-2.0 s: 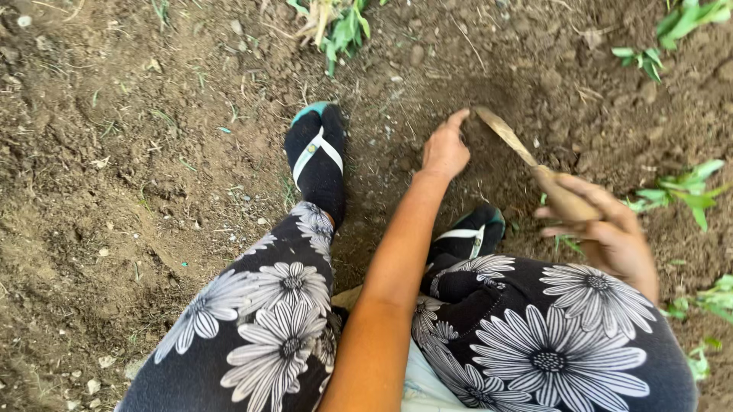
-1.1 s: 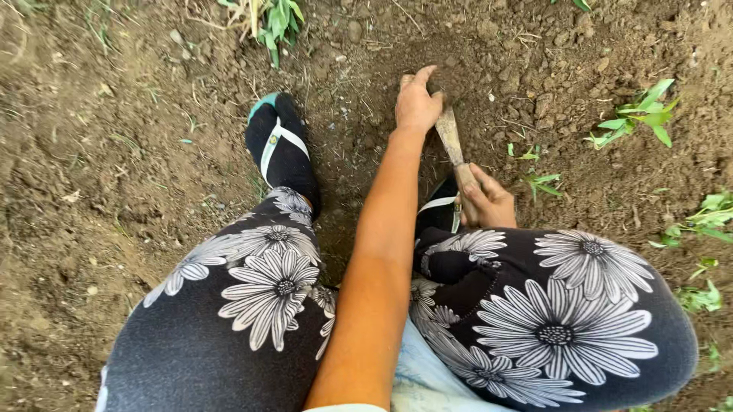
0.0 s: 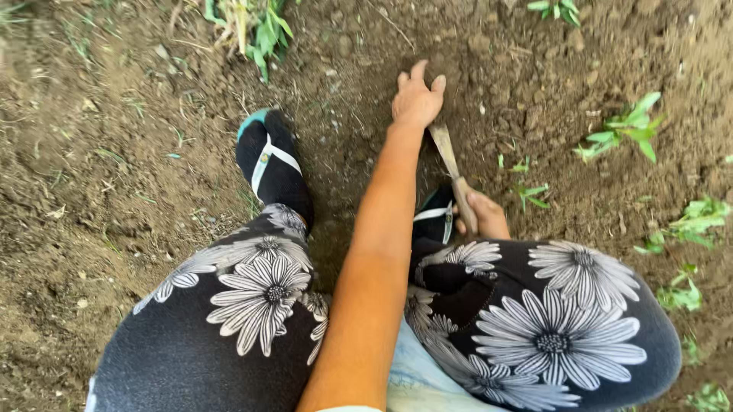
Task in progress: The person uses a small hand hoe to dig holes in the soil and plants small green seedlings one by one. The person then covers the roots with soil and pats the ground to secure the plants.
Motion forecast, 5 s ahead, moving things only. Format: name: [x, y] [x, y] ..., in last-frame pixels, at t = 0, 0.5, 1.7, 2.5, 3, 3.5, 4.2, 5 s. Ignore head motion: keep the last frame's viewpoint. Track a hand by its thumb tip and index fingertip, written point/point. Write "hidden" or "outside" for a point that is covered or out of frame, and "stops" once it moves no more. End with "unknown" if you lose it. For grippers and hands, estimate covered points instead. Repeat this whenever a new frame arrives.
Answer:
small hand hoe with wooden handle: [452, 169] [540, 168] [449, 161] [453, 176] [455, 161] [468, 173] [481, 172] [488, 28]
left hand: [441, 83]/[423, 66] [425, 50]/[420, 49] [404, 78]/[404, 72] [390, 85]/[396, 77] [420, 84]/[426, 71] [424, 84]/[426, 67] [417, 81]/[420, 71] [403, 92]/[411, 77]
right hand: [473, 199]/[460, 196] [551, 212]/[560, 185] [476, 199]/[460, 186] [479, 206]/[475, 192] [474, 198]/[482, 177] [479, 191]/[485, 175] [509, 207]/[515, 187] outside

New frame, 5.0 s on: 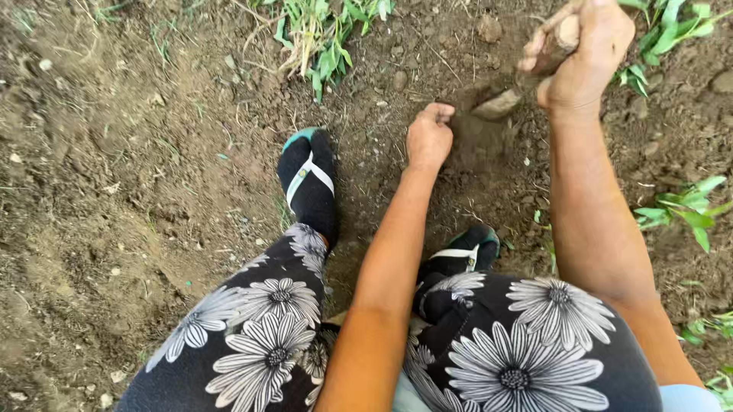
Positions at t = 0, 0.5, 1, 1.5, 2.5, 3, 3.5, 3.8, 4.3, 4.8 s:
small hand hoe with wooden handle: [529, 80] [516, 68] [492, 190] [511, 229] [507, 199] [500, 233] [486, 207] [519, 211] [497, 241] [488, 207]
left hand: [437, 121]/[448, 106] [412, 103]/[409, 86] [436, 123]/[441, 110] [441, 118]/[440, 111] [473, 116]/[442, 103] [442, 118]/[423, 109] [448, 107]/[429, 109] [437, 108]/[425, 108] [436, 113]/[430, 115] [454, 104]/[454, 105]
right hand: outside/[594, 32] [544, 50]/[517, 78] [510, 228]/[509, 208] [509, 272]/[517, 242] [509, 231]/[527, 210] [511, 279]/[516, 258] [489, 239]/[499, 218] [523, 258]/[543, 231] [506, 289]/[517, 264] [499, 255]/[505, 236]

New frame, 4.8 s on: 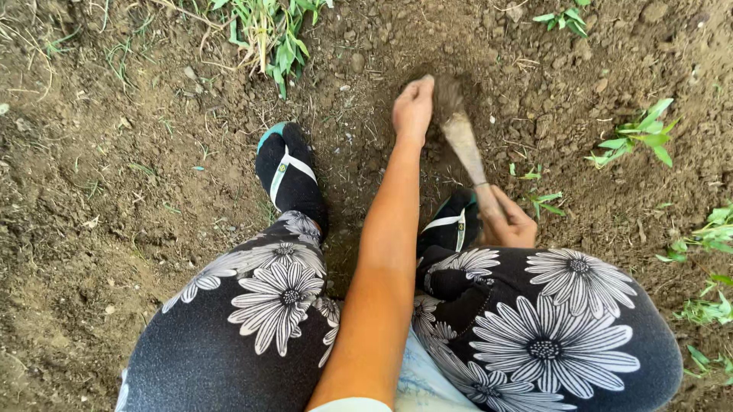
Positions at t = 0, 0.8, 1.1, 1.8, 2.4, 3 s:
small hand hoe with wooden handle: [475, 172] [489, 193] [465, 193] [500, 198] [443, 149] [403, 163]
left hand: [427, 79]/[428, 82] [420, 121]/[425, 102] [430, 99]/[432, 83] [443, 116]/[431, 90] [382, 56]/[376, 55] outside
right hand: [492, 214]/[496, 197] [513, 238]/[518, 211] [480, 231]/[487, 207] [516, 234]/[519, 208] [462, 194]/[464, 162] [422, 198]/[420, 177]

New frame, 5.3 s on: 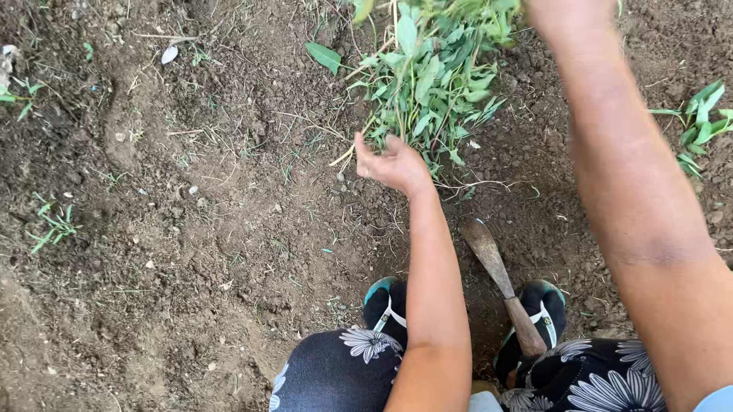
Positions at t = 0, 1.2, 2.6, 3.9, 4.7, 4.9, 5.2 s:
small bunch of green seedling cuttings: hidden [464, 46] [413, 62] [512, 45] [498, 76] [476, 105] [476, 98]
left hand: [386, 136]/[367, 130] [426, 148]/[406, 136] [381, 132]/[382, 131] [462, 124]/[464, 116] [472, 133]/[471, 129] [478, 137]/[478, 136] [479, 138]/[479, 134]
right hand: [463, 15]/[453, 7] [454, 92]/[452, 93] [437, 102]/[433, 85] [511, 83]/[500, 91] [496, 120]/[499, 125] [490, 145]/[493, 146] [501, 125]/[501, 129]

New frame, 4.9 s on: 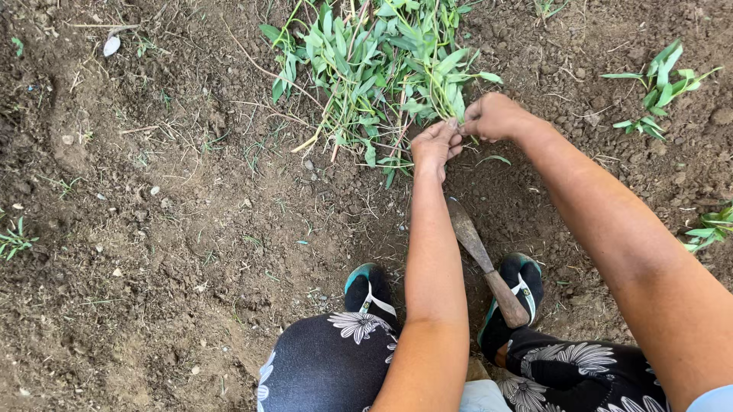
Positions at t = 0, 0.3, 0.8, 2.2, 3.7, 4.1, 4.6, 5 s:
small hand hoe with wooden handle: [487, 265] [487, 265] [487, 265] [513, 246] [624, 232] [618, 258] [657, 185] [637, 239]
small bunch of green seedling cuttings: [449, 89] [448, 82] [475, 64] [537, 154] [533, 169] [540, 158] stops
left hand: [455, 122]/[455, 121] [455, 123]/[455, 119] [507, 98]/[506, 96] [515, 161]/[520, 153] [517, 167]/[519, 165] [522, 159]/[517, 147] [520, 164]/[522, 160] [517, 164]/[521, 157]
right hand: [467, 129]/[471, 130] [476, 108]/[477, 111] [530, 112]/[502, 79] [523, 297]/[530, 265] [595, 262]/[612, 234] [598, 285]/[600, 265] [633, 215]/[649, 188] [626, 262]/[644, 238]

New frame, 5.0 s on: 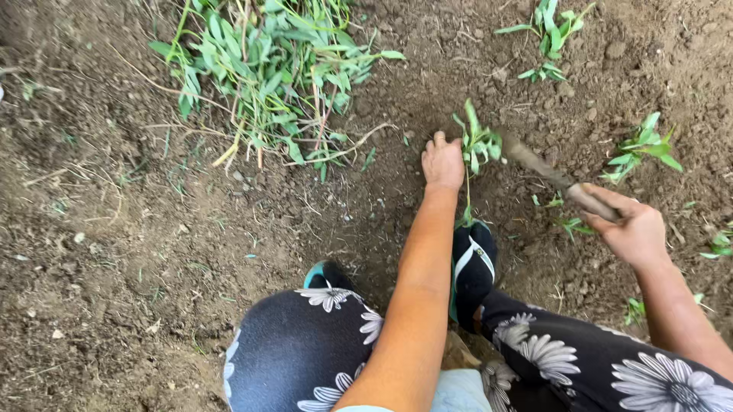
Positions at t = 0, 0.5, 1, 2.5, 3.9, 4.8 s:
small hand hoe with wooden handle: [558, 180] [571, 229] [555, 223] [561, 192] [547, 269] [537, 210]
small bunch of green seedling cuttings: [476, 142] [486, 136] [477, 118] [465, 138] [462, 154] [450, 133]
left hand: [454, 150]/[456, 143] [466, 160]/[464, 138] [468, 151]/[448, 121] [468, 166]/[447, 138] [471, 188]/[440, 151] [441, 152]/[423, 137]
right hand: [577, 209]/[584, 182] [589, 267]/[593, 243] [561, 255]/[565, 233] [579, 225]/[590, 196] [542, 200]/[554, 168] [551, 247]/[556, 223]

